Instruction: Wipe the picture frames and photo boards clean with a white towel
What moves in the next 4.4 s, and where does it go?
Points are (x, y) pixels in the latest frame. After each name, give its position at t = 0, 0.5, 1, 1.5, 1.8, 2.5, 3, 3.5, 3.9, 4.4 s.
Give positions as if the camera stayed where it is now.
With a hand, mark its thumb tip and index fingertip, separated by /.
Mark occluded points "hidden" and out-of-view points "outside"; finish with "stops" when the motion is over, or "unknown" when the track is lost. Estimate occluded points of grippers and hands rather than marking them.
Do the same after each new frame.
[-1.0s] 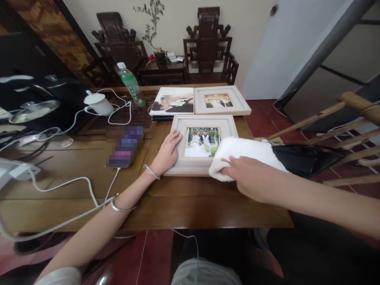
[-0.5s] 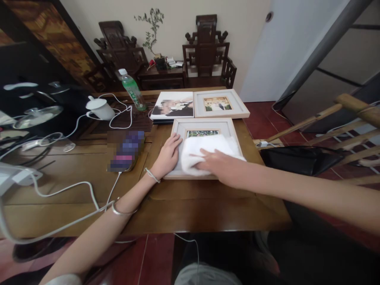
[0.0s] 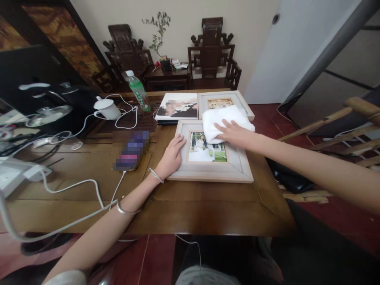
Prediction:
white towel: (226, 123) (224, 166) (224, 127) (213, 163) (204, 138) (206, 161) (203, 139) (193, 118) (222, 116) (253, 142)
left hand: (180, 149)/(188, 141) (180, 149)/(187, 140) (183, 149)/(189, 140) (185, 147)/(188, 139) (184, 144)/(185, 130) (179, 140)/(183, 131) (184, 144)/(183, 132) (181, 150)/(190, 142) (179, 152)/(190, 141) (178, 150)/(189, 140)
right hand: (231, 136)/(214, 138) (232, 189)/(204, 182) (225, 143)/(206, 140) (215, 184)/(195, 181) (195, 154)/(188, 155) (204, 181)/(192, 183) (198, 157)/(188, 157) (188, 131)/(180, 132) (219, 128)/(210, 130) (254, 156)/(236, 157)

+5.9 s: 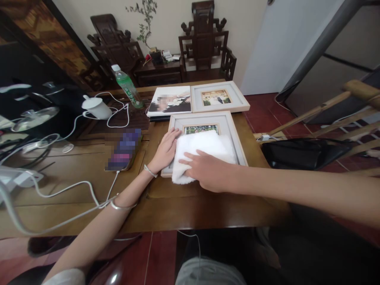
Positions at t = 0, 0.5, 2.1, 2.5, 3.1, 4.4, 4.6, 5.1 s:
white towel: (202, 155) hidden (218, 154) (259, 141) (245, 140) (217, 159) (215, 131) (216, 141)

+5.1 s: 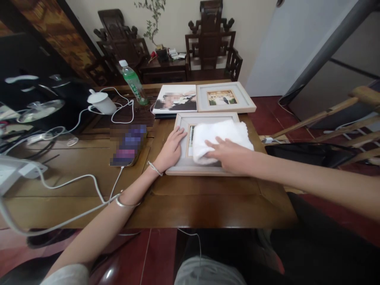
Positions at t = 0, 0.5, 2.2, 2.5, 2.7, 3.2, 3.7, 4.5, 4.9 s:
white towel: (221, 141) (216, 130) (239, 111) (250, 124) (250, 150) (236, 109) (251, 154) (250, 148) (232, 134)
right hand: (224, 157)/(203, 155) (221, 146)/(197, 142) (234, 124)/(223, 125) (246, 139)/(233, 142) (261, 159)/(242, 167) (236, 117)/(222, 117) (251, 170)/(235, 173) (253, 164)/(239, 169) (238, 149)/(215, 144)

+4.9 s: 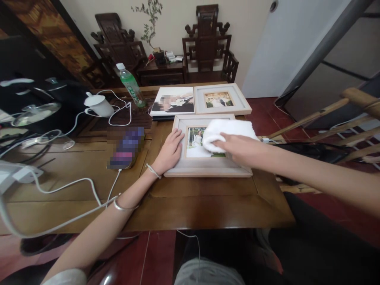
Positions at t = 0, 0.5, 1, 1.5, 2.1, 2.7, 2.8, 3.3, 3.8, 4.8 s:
white towel: (229, 135) (224, 132) (224, 137) (222, 144) (215, 116) (204, 156) (201, 148) (201, 114) (229, 109) (245, 120)
left hand: (182, 144)/(186, 135) (182, 144)/(186, 135) (182, 144)/(187, 135) (183, 144)/(186, 135) (182, 144)/(187, 134) (179, 137)/(185, 131) (178, 136)/(183, 128) (184, 144)/(182, 127) (177, 145)/(185, 133) (177, 145)/(185, 134)
right hand: (234, 149)/(213, 145) (228, 147)/(205, 147) (231, 151)/(204, 150) (223, 159)/(204, 161) (222, 134)/(200, 131) (205, 175)/(188, 175) (202, 168)/(187, 167) (193, 130)/(188, 130) (222, 122)/(218, 125) (240, 133)/(232, 137)

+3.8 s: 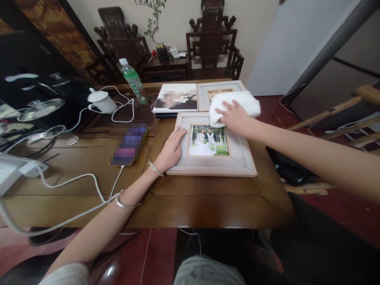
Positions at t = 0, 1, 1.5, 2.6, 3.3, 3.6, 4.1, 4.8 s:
white towel: (233, 107) (250, 119) (256, 148) (209, 155) (226, 123) (232, 112) (232, 160) (221, 134)
right hand: (225, 120)/(221, 123) (244, 132)/(235, 135) (245, 163)/(238, 169) (210, 170)/(202, 179) unknown

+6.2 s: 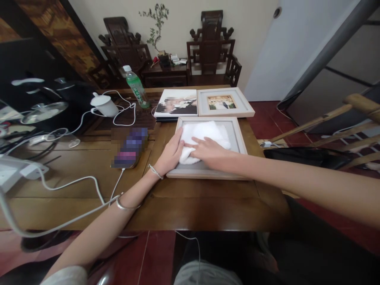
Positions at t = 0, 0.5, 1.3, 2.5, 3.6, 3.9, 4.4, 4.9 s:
white towel: (204, 140) (199, 117) (250, 155) (231, 129) (204, 131) (214, 155) (200, 160) (239, 159)
left hand: (184, 141)/(185, 129) (184, 145)/(189, 138) (184, 146)/(188, 139) (186, 146)/(189, 138) (184, 140)/(182, 126) (185, 141)/(189, 135) stops
right hand: (204, 153)/(192, 158) (198, 131)/(186, 129) (258, 170)/(230, 172) (234, 142)/(212, 142) (203, 146)/(189, 149) (218, 173)/(197, 177) (194, 182)/(188, 183) (232, 178)/(224, 183)

